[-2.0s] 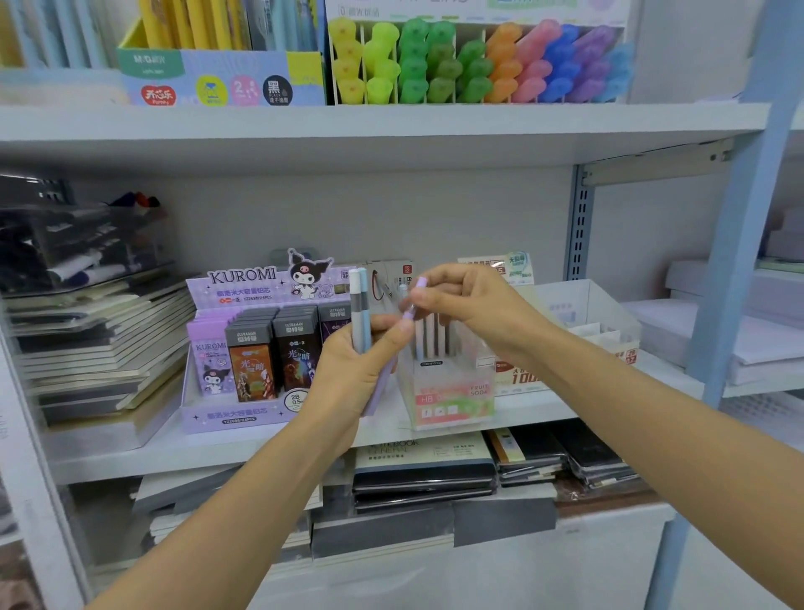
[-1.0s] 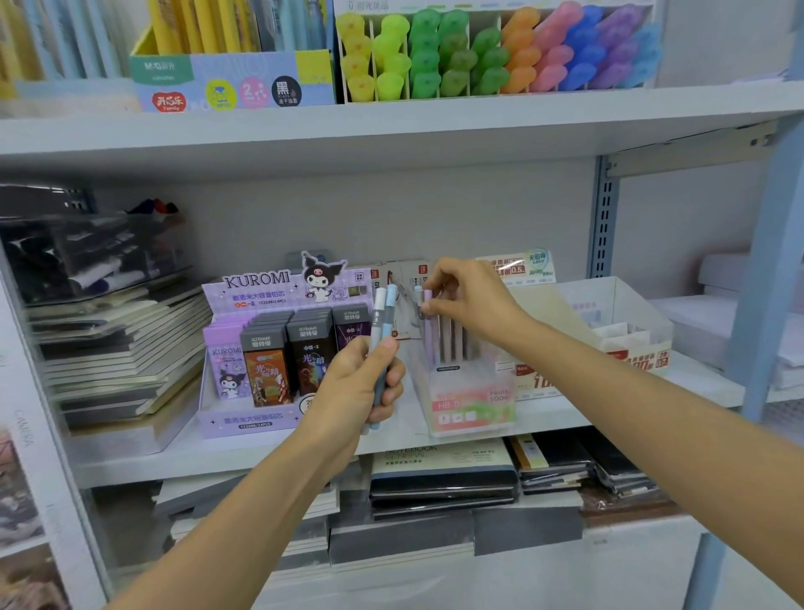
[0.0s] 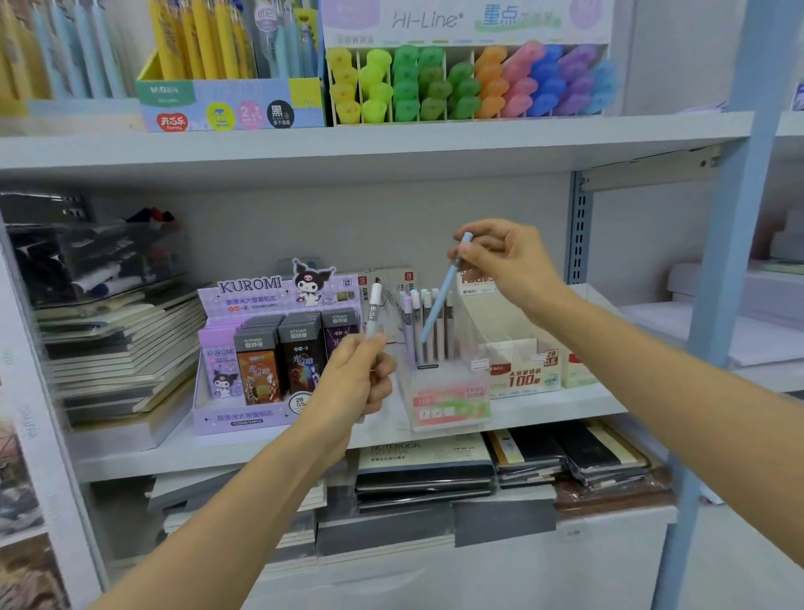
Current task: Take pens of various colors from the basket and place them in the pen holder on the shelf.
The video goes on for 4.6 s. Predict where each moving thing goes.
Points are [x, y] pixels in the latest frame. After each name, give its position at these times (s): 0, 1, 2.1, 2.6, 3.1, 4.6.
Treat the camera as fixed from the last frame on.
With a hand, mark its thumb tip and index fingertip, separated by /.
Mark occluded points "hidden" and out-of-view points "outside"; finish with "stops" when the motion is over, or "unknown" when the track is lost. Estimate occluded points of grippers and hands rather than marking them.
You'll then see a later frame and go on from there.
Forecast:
light blue pen: [446, 287] [420, 333] [421, 324] stops
gray pen with white cap: [371, 337] [383, 350] [444, 325] [432, 325] stops
left hand: [381, 333]/[385, 353] [398, 342]/[396, 361] [431, 405]/[431, 357] [428, 406]/[431, 354] outside outside
right hand: [463, 249]/[456, 239] [414, 300]/[415, 289] [446, 288]/[440, 293] [426, 299]/[426, 286] outside outside

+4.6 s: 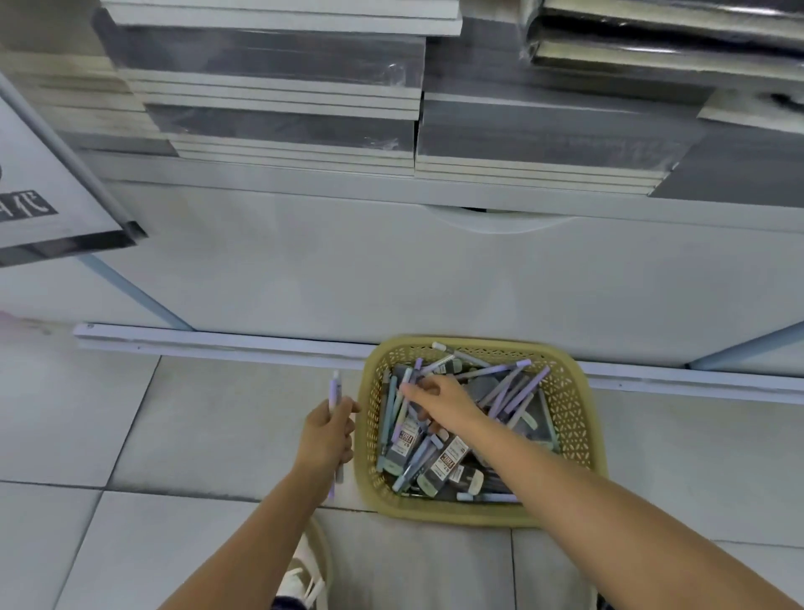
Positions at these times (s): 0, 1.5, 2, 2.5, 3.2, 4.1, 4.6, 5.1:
purple and yellow gradient pen: [334, 428] [503, 121] hidden hidden hidden hidden hidden hidden

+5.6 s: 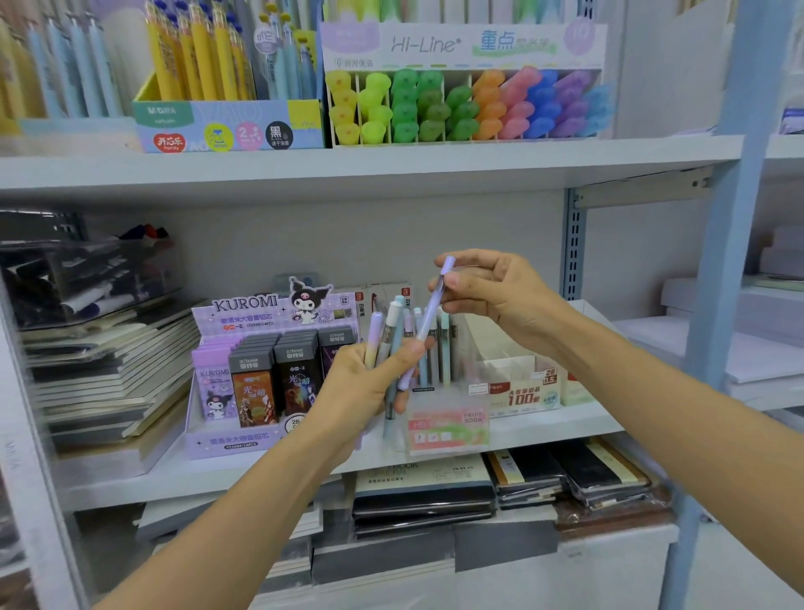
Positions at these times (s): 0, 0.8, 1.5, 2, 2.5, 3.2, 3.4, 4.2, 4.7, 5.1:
lavender gradient pen: [427, 321] [462, 334] [458, 342] [456, 355] [456, 355] [456, 355] [456, 355] hidden hidden hidden
light blue pen: [394, 358] [407, 356] [409, 362] [430, 331] [408, 327] [431, 331] [421, 349] [422, 358] stops
gray pen with white cap: [386, 343] [371, 344] [367, 349] [365, 342] [334, 326] [346, 355] [356, 356] [392, 356] [458, 309] [434, 344]
purple and yellow gradient pen: [371, 358] [362, 363] [358, 372] [351, 373] [337, 363] [338, 378] [343, 381] [377, 379] [379, 370] [372, 367]
left hand: [423, 339]/[414, 385] [413, 349]/[415, 344] [413, 356]/[411, 347] [417, 356]/[414, 347] [389, 315]/[387, 305] [352, 329]/[377, 339] [364, 333]/[389, 333] [409, 333]/[433, 334] [384, 338]/[404, 347] [379, 359]/[402, 346]
right hand: [446, 274]/[435, 262] [468, 302]/[456, 291] [454, 310]/[448, 302] [444, 305]/[439, 302] [433, 362]/[437, 358] [440, 289]/[437, 286] [417, 319]/[416, 318] [400, 303]/[394, 307] [480, 268]/[474, 270] [439, 320]/[435, 319]

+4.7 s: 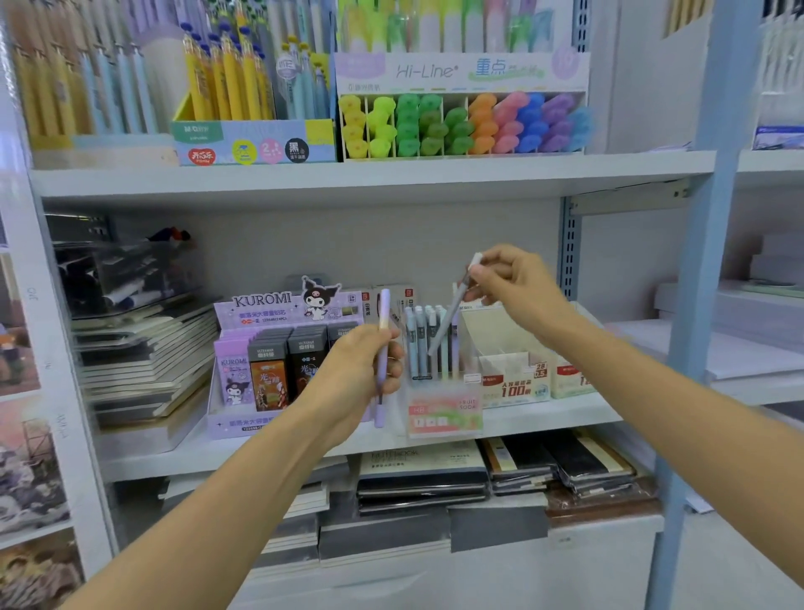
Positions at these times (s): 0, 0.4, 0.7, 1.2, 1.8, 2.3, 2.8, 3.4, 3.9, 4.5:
gray pen with white cap: [455, 306] [433, 338] [424, 344] hidden hidden hidden hidden hidden hidden hidden
purple and yellow gradient pen: [382, 357] [376, 355] [380, 357] [399, 348] [409, 332] [450, 304] [442, 342] [433, 349] hidden hidden
left hand: [387, 330]/[405, 338] [382, 349]/[403, 337] [387, 349]/[396, 344] [396, 352]/[407, 345] [399, 318]/[399, 315] [416, 380]/[419, 339] [422, 416]/[424, 359] [415, 429]/[419, 373] outside outside
right hand: [474, 269]/[469, 271] [437, 316]/[434, 315] [422, 320]/[422, 310] [428, 305]/[425, 305] [442, 337]/[437, 346] [463, 265]/[457, 263] [444, 317]/[442, 310] [437, 314]/[437, 306] outside outside

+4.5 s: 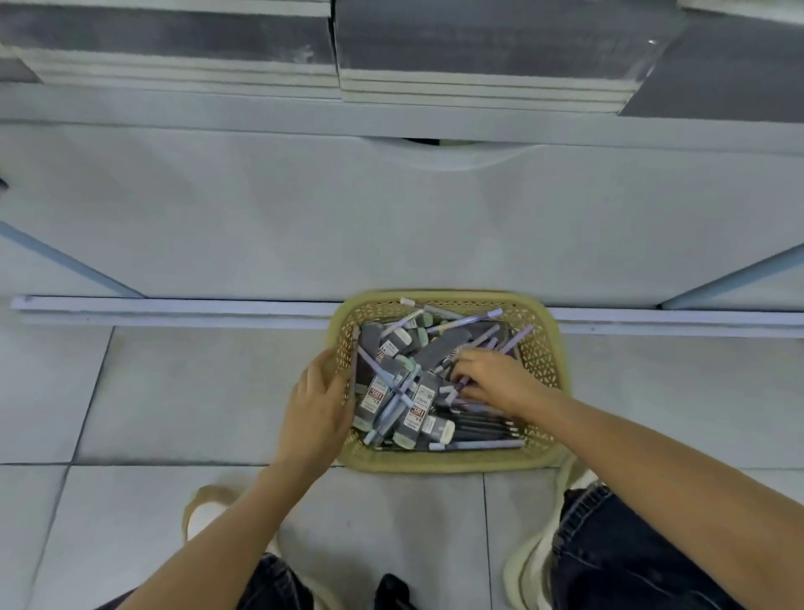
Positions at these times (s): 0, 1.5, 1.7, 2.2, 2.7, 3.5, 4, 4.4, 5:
blue and purple gradient pen: [376, 365] [374, 335] [367, 345] [383, 284] [435, 265] hidden hidden hidden hidden
translucent gray pen: [354, 358] [354, 358] [344, 366] [345, 338] [366, 205] hidden hidden hidden hidden
purple pen: hidden [310, 342] [307, 347] [342, 317] [319, 171] hidden hidden hidden hidden
pale pink pen: hidden [302, 350] [301, 355] [332, 323] [296, 187] hidden hidden hidden hidden
left hand: [350, 397]/[349, 366] [322, 355]/[323, 372] [320, 361]/[318, 377] [365, 342]/[361, 356] [374, 226]/[352, 249] unknown
right hand: [459, 388]/[451, 372] [380, 346]/[383, 359] [346, 370]/[358, 381] [348, 314]/[353, 325] [451, 271]/[429, 278] unknown

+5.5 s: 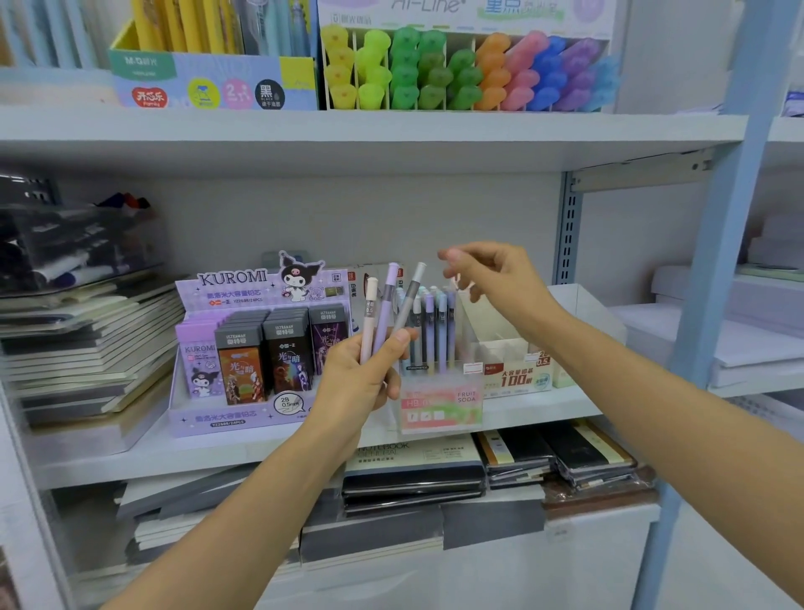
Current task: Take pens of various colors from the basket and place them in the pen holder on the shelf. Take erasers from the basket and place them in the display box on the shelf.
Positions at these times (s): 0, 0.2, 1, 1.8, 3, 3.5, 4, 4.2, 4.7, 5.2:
translucent gray pen: [404, 314] [417, 318] [452, 285] [459, 326] hidden hidden hidden hidden hidden hidden
purple pen: [383, 318] [395, 318] [391, 313] [405, 330] [428, 316] [411, 330] [416, 339] hidden hidden hidden
pale pink pen: [368, 327] [378, 325] [370, 323] [371, 343] [357, 350] [366, 364] [374, 359] [399, 344] [433, 332] [424, 336]
left hand: [407, 331]/[411, 339] [423, 336]/[418, 344] [405, 322]/[414, 331] [405, 338]/[412, 341] [363, 338]/[376, 347] [373, 347]/[384, 353] [381, 342]/[390, 347] [403, 337]/[408, 338] [420, 408]/[426, 349] [419, 412]/[425, 353]
right hand: [447, 256]/[439, 257] [430, 273]/[428, 266] [482, 247]/[474, 228] [459, 294]/[456, 278] [444, 276]/[436, 266] [411, 296]/[413, 283] [403, 275]/[396, 268] [408, 285]/[396, 277] [443, 290]/[439, 285] [418, 308]/[423, 296]

